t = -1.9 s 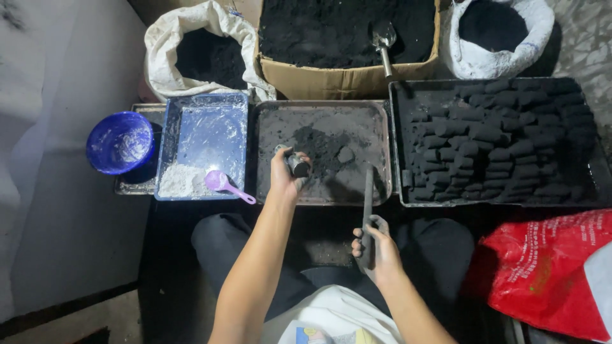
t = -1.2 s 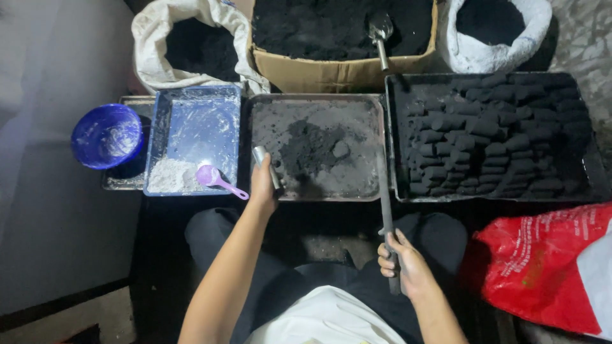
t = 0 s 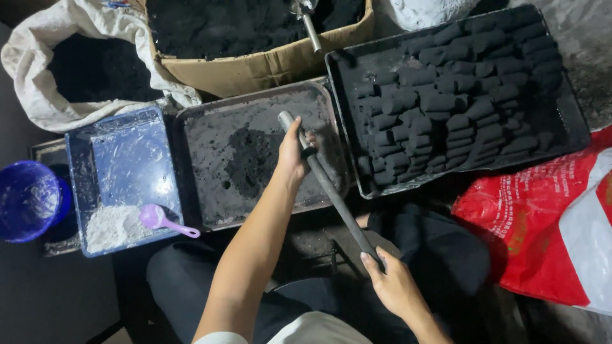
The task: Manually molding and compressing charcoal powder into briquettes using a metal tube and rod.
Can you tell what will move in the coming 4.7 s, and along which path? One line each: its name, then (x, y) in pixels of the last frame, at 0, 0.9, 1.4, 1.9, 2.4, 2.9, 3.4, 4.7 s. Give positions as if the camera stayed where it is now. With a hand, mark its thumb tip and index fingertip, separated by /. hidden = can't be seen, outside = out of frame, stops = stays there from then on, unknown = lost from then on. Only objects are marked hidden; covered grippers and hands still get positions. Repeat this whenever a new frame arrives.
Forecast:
short shiny metal tube: (295, 132) (308, 133) (305, 126) (307, 127) (307, 127) (310, 129) (308, 128) (313, 146)
long dark rod: (342, 210) (344, 207) (339, 205) (333, 203) stops
left hand: (299, 118)/(300, 124) (316, 125)/(314, 130) (314, 122)/(310, 125) (318, 126)/(315, 127) (318, 128)/(317, 130) (321, 133)/(318, 135) (321, 131)/(320, 132) (326, 148)/(326, 149)
right hand: (363, 254)/(377, 249) (364, 247)/(377, 246) (349, 235)/(350, 248) (344, 237)/(340, 247) (338, 235)/(335, 241) (335, 230)/(335, 245) (335, 233)/(337, 246) (337, 228)/(340, 243)

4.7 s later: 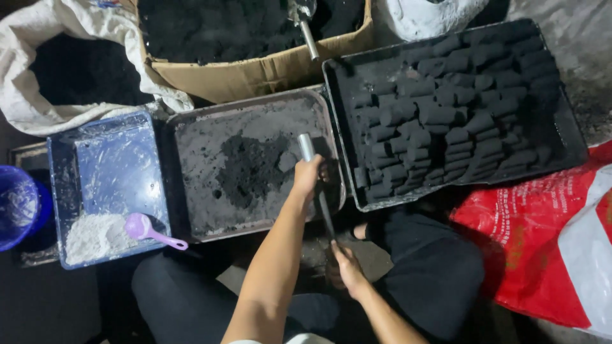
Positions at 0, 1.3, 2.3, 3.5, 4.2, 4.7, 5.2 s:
short shiny metal tube: (309, 156) (321, 181) (186, 157) (190, 170) stops
long dark rod: (325, 212) (324, 200) (303, 190) (293, 161) stops
cylindrical charcoal briquette: hidden (308, 122) (308, 122) (308, 122) (302, 111) (308, 77) hidden
left hand: (322, 158)/(322, 159) (337, 184)/(330, 187) (198, 166)/(184, 162) (246, 210)/(222, 189) (245, 207)/(226, 188) stops
right hand: (332, 241)/(335, 257) (331, 221)/(324, 223) (313, 225)/(325, 224) (304, 134)/(315, 132) (292, 118)/(305, 105) (298, 98)/(305, 76) (388, 75)/(384, 56)

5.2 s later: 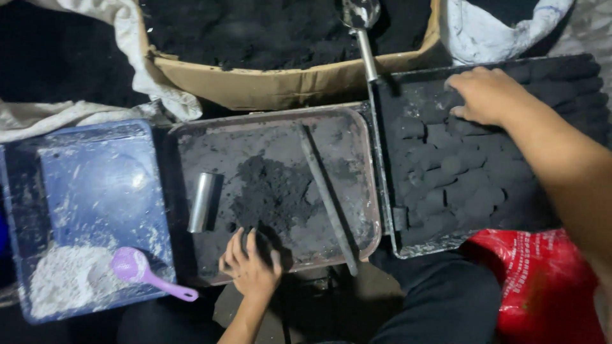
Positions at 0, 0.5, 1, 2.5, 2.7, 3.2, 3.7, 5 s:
left hand: (273, 253)/(252, 231) (271, 249)/(253, 232) (271, 249)/(253, 231) (274, 243)/(246, 228) (284, 249)/(234, 226) (289, 239)/(234, 210) (281, 208)/(232, 177) (282, 231)/(246, 178)
right hand: (452, 113)/(448, 88) (443, 129)/(430, 110) (443, 129)/(428, 112) (415, 151)/(392, 134) (314, 255)/(302, 233) (298, 227)/(309, 203) (310, 175)/(319, 155) (280, 211)/(274, 182)

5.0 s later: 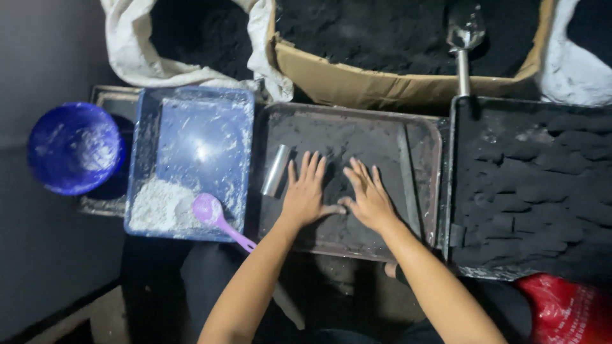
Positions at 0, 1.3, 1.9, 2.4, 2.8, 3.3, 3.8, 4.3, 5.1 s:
left hand: (344, 215)/(324, 160) (330, 224)/(308, 168) (311, 228)/(311, 171) (313, 206)/(282, 167) (250, 188)/(237, 152) (248, 200)/(228, 165) (260, 213)/(241, 175) (334, 216)/(305, 176) (335, 192)/(318, 150)
right hand: (342, 199)/(345, 171) (343, 201)/(354, 161) (335, 218)/(344, 167) (332, 216)/(340, 187) (268, 246)/(264, 221) (281, 233)/(276, 209) (287, 214)/(285, 193) (348, 196)/(360, 175) (335, 185)/(339, 154)

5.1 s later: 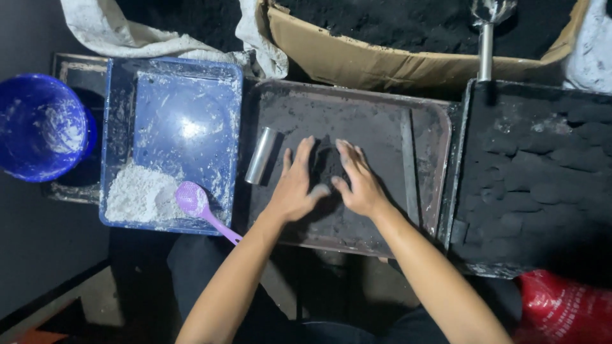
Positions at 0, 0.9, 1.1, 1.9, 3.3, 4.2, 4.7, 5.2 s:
left hand: (333, 191)/(314, 140) (320, 193)/(325, 156) (319, 186)/(325, 161) (331, 179)/(316, 140) (292, 112)/(276, 91) (333, 119)/(330, 102) (333, 116)/(341, 100) (309, 117)/(307, 97)
right hand: (332, 179)/(337, 145) (331, 192)/(331, 159) (338, 178)/(332, 165) (345, 165)/(344, 145) (378, 149)/(382, 132) (382, 151)/(381, 134) (385, 150)/(382, 134) (355, 119)/(356, 102)

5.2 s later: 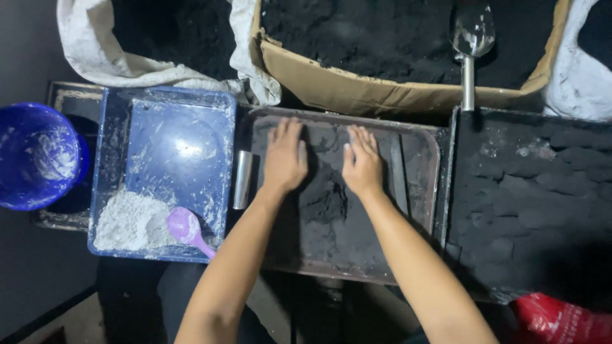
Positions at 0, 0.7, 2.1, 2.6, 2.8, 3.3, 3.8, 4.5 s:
left hand: (302, 143)/(300, 124) (308, 159)/(304, 131) (307, 197)/(295, 164) (312, 217)/(309, 181) (327, 240)/(307, 181) (337, 225)/(305, 175) (313, 240)/(283, 183) (324, 235)/(294, 179)
right hand: (347, 145)/(348, 129) (325, 155)/(315, 139) (346, 183)/(342, 161) (332, 206)/(329, 185) (329, 207)/(333, 179) (332, 186)/(330, 163) (338, 241)/(336, 193) (318, 219)/(321, 176)

